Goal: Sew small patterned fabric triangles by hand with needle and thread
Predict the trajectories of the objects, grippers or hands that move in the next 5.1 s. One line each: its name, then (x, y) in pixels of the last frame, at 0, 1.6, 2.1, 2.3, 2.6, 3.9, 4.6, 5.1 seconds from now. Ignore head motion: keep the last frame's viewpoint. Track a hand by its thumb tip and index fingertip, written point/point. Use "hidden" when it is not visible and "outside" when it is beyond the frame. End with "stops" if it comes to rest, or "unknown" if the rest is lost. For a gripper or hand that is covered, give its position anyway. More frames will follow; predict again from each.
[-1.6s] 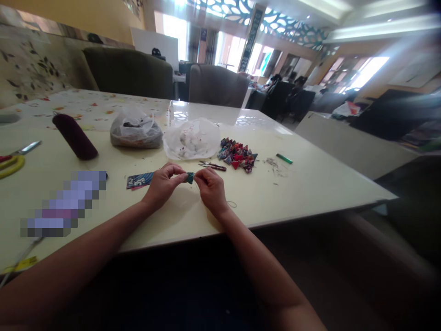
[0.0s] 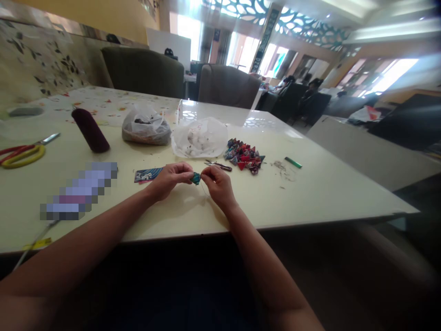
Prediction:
small teal patterned fabric triangle: (196, 178) (183, 164) (179, 162) (179, 162) (187, 166) (184, 167) stops
dark metal thread snips: (219, 165) (219, 165) (219, 165) (219, 165) (219, 165) (219, 165) (208, 166) (199, 161)
needle with thin thread: (201, 178) hidden hidden hidden (197, 213) stops
left hand: (196, 175)/(193, 176) (181, 163)/(179, 164) (176, 161)/(175, 162) (178, 160)/(175, 162) (185, 164)/(182, 164) (188, 163)/(184, 165) (185, 162)/(182, 164) (186, 164)/(186, 166)

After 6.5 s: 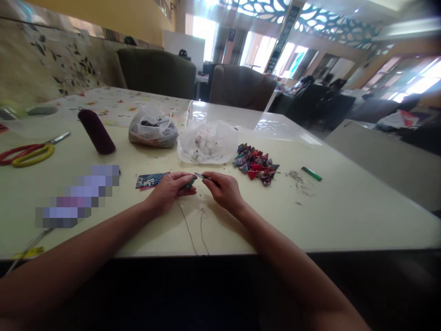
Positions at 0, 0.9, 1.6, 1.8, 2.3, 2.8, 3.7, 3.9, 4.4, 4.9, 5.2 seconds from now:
small teal patterned fabric triangle: (191, 182) (190, 183) (190, 183) (192, 183) (187, 181) (192, 182) (187, 178) (189, 166) (191, 174) (179, 163) (183, 169)
dark metal thread snips: (203, 177) (203, 179) (203, 179) (204, 179) (264, 158) (318, 187) (196, 167) (205, 160) (203, 165) (195, 171) (224, 158)
needle with thin thread: (201, 226) (202, 226) (202, 227) (202, 227) (201, 227) (204, 230) (200, 230) (200, 227) (201, 227) (200, 226) (206, 217)
left hand: (196, 176)/(196, 178) (197, 177)/(196, 179) (196, 177)/(196, 179) (196, 177)/(196, 178) (192, 176)/(192, 176) (197, 180)/(193, 176) (189, 168)/(186, 174) (182, 160)/(186, 160) (192, 171)/(196, 166) (186, 165)/(177, 154) (189, 167)/(186, 164)
right hand: (203, 180)/(200, 177) (202, 182)/(200, 178) (202, 183)/(199, 178) (203, 181)/(199, 178) (259, 158)/(253, 154) (314, 192)/(316, 194) (191, 177)/(194, 181) (195, 169)/(198, 170) (193, 174)/(199, 178) (187, 183)/(183, 185) (207, 166)/(210, 171)

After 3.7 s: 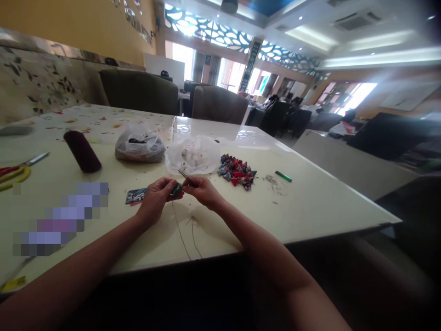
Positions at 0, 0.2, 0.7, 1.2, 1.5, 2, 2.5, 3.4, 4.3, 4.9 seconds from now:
small teal patterned fabric triangle: (177, 189) (179, 179) (181, 186) (169, 177) (173, 182) (176, 188) (177, 186) (182, 190) stops
dark metal thread snips: (187, 178) (195, 174) (192, 180) (186, 187) (206, 174) (203, 167) (186, 185) stops
needle with thin thread: (193, 234) (193, 232) (193, 232) (193, 232) (197, 223) (201, 218) stops
left hand: (179, 181)/(176, 186) (172, 174)/(176, 174) (182, 183)/(185, 178) (176, 178)/(167, 169) (179, 180)/(175, 177) (176, 183)/(177, 182) (178, 182)/(178, 181) (181, 185)/(182, 184) stops
right hand: (182, 189)/(184, 192) (184, 181)/(187, 181) (183, 186)/(188, 189) (178, 194)/(174, 196) (195, 178)/(198, 182) (204, 165)/(202, 175) (186, 186)/(189, 195) stops

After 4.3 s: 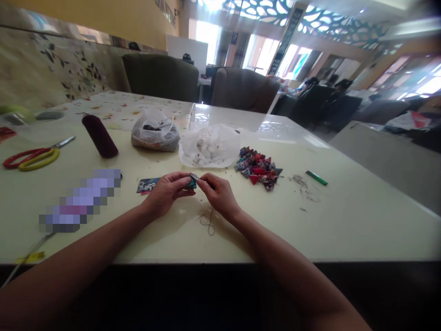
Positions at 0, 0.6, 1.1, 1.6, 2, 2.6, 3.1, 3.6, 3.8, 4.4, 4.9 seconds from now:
small teal patterned fabric triangle: (192, 183) (192, 184) (192, 184) (193, 184) (193, 184) (192, 178) (186, 178) (181, 182) (179, 180) (181, 181) (193, 178)
dark metal thread snips: (198, 179) (198, 179) (197, 180) (198, 180) (200, 175) (217, 182) (232, 189) stops
left hand: (193, 178)/(194, 177) (192, 178)/(194, 177) (193, 178)/(194, 177) (194, 180)/(195, 179) (193, 179)/(195, 176) (192, 178)/(190, 174) (198, 184)/(196, 173) (186, 171)/(186, 179) (177, 168)/(185, 173) (176, 168)/(189, 173) (195, 182)/(199, 175)

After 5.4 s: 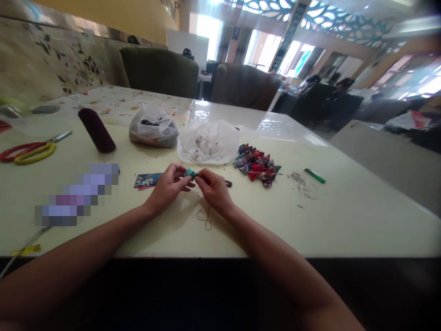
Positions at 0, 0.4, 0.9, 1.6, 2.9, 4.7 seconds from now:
small teal patterned fabric triangle: (191, 175) (191, 176) (194, 181) (193, 180) (249, 174) (249, 174)
left hand: (195, 178)/(187, 173) (196, 180)/(188, 178) (194, 179)/(191, 181) (195, 179)/(193, 176) (187, 165)/(186, 159) unknown
right hand: (195, 177)/(197, 183) (195, 177)/(199, 185) (196, 176)/(201, 185) (196, 176)/(200, 186) (306, 174)/(299, 173) (322, 202)/(321, 170)

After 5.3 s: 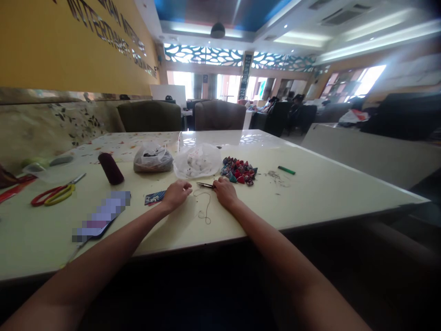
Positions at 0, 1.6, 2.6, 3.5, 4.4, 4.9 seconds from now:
needle with thin thread: (206, 208) (181, 180) (191, 189) (207, 179) (211, 181) (202, 192)
left hand: (191, 189)/(192, 189) (139, 174)/(133, 166) unknown
right hand: (215, 188)/(213, 187) (224, 180)/(227, 184) (255, 167)/(263, 172) (244, 149)/(254, 157) (277, 155)/(289, 164) (207, 173)/(211, 177)

